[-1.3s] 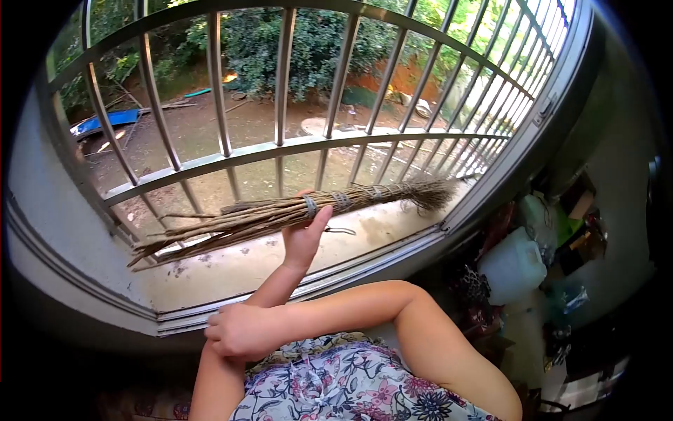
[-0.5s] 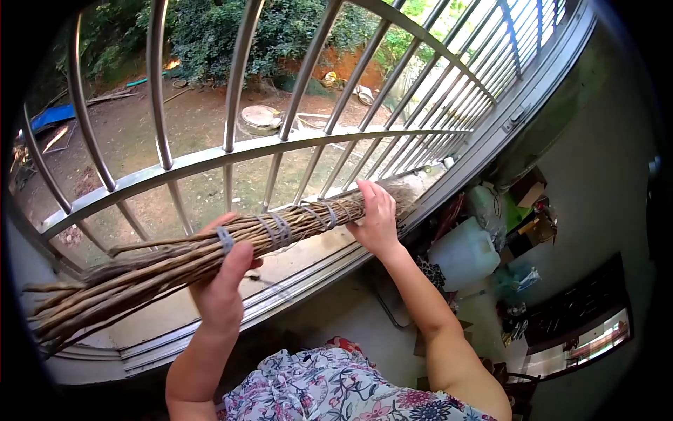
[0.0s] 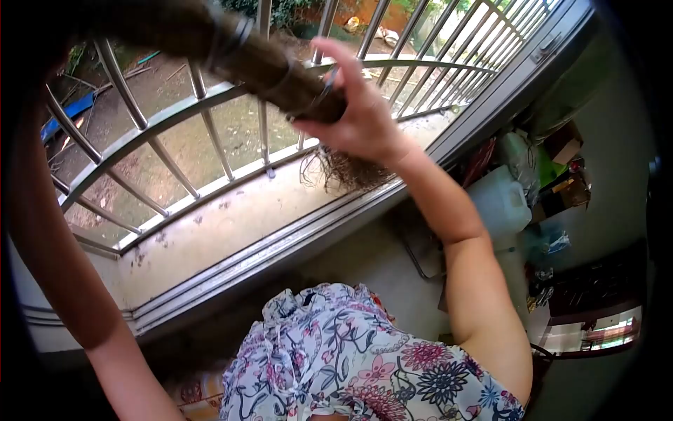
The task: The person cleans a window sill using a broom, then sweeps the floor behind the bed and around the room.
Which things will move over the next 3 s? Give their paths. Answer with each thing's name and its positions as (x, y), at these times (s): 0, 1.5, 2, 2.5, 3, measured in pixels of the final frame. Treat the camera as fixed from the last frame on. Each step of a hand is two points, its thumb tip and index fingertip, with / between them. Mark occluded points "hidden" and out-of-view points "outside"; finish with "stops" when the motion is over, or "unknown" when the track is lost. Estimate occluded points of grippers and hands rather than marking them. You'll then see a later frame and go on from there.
bundled twig broom: (252, 61) (386, 53) (340, 68) (304, 91) (313, 95)
right hand: (306, 127)/(320, 48) (388, 88)/(385, 65) (385, 104)/(371, 81) (371, 113)/(358, 93) (383, 121)/(370, 99)

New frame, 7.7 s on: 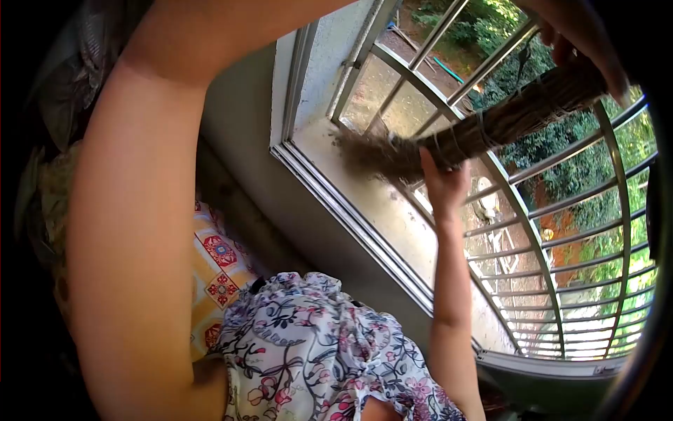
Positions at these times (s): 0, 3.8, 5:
bundled twig broom: (500, 121) (584, 293) (585, 295)
left hand: (549, 2)/outside (619, 269)/(615, 266) (629, 262)/(629, 258)
right hand: (429, 152)/(450, 141) (551, 325)/(562, 316) (548, 319)/(557, 316)

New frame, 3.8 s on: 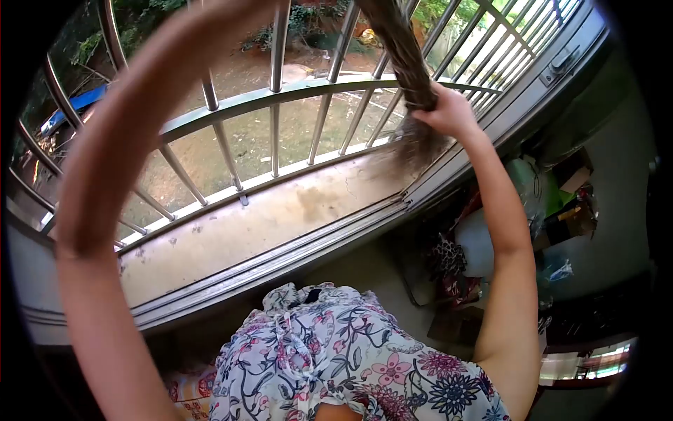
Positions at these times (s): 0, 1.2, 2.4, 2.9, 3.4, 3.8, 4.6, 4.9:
bundled twig broom: (400, 47) (409, 47) hidden hidden hidden (323, 29) (281, 142) (279, 145)

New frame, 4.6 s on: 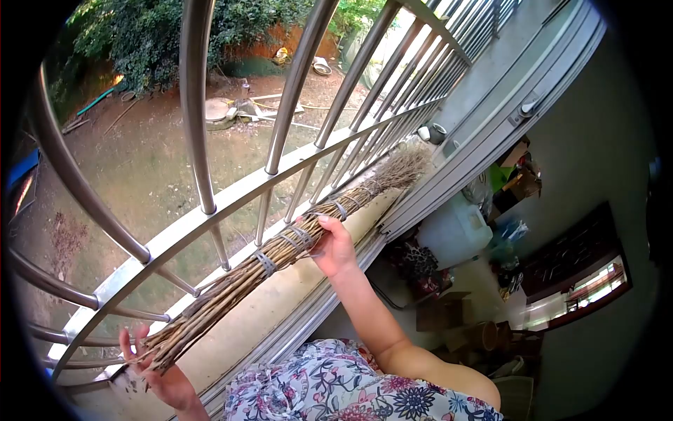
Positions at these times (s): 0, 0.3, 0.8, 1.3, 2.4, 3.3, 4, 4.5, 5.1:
bundled twig broom: (305, 234) (294, 232) (323, 204) (239, 344) outside outside hidden hidden hidden
left hand: (146, 373)/(130, 333) (153, 349)/(148, 335) (209, 310)/(204, 301) (191, 420)/(166, 401) outside outside outside stops
right hand: (321, 219)/(305, 216) (321, 205)/(313, 207) (349, 180)/(341, 182) (320, 266)/(305, 267) outside outside unknown

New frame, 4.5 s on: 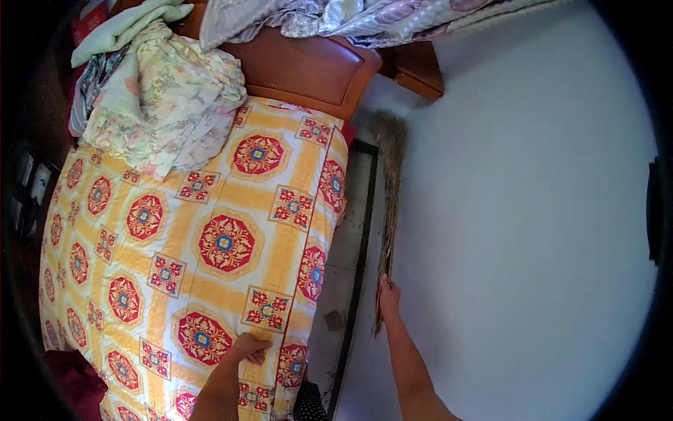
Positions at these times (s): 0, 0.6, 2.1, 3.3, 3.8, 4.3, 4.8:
bundled twig broom: (390, 210) (386, 224) (375, 182) (361, 245) (377, 202) (404, 185) (361, 221)
right hand: (383, 272)/(380, 281) (380, 266)/(378, 276) (368, 251)/(368, 263) (364, 282)/(360, 291) (365, 261)/(369, 264) (374, 271)/(379, 276) (360, 264)/(364, 272)

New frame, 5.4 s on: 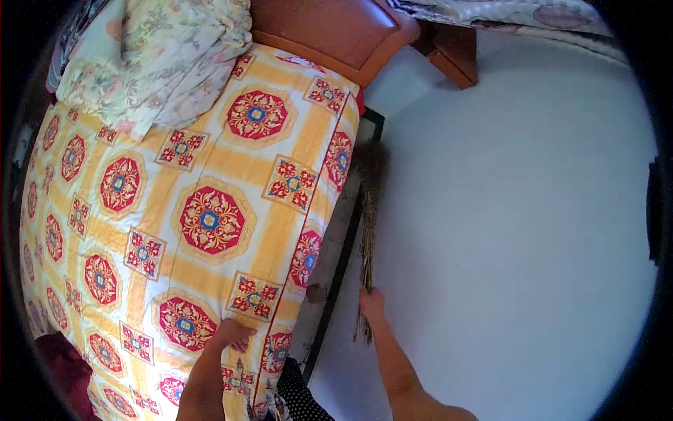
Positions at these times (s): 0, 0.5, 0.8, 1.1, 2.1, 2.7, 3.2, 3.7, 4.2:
bundled twig broom: (368, 232) (365, 211) (333, 312) (344, 371) (332, 255) (393, 318) (359, 208) (383, 185) (391, 177)
right hand: (360, 284)/(364, 291) (365, 227)/(367, 236) (330, 373)/(331, 380) outside (330, 331)/(334, 331) (391, 388)/(386, 390) (358, 242)/(353, 247) (382, 213)/(377, 217) (385, 205)/(378, 205)

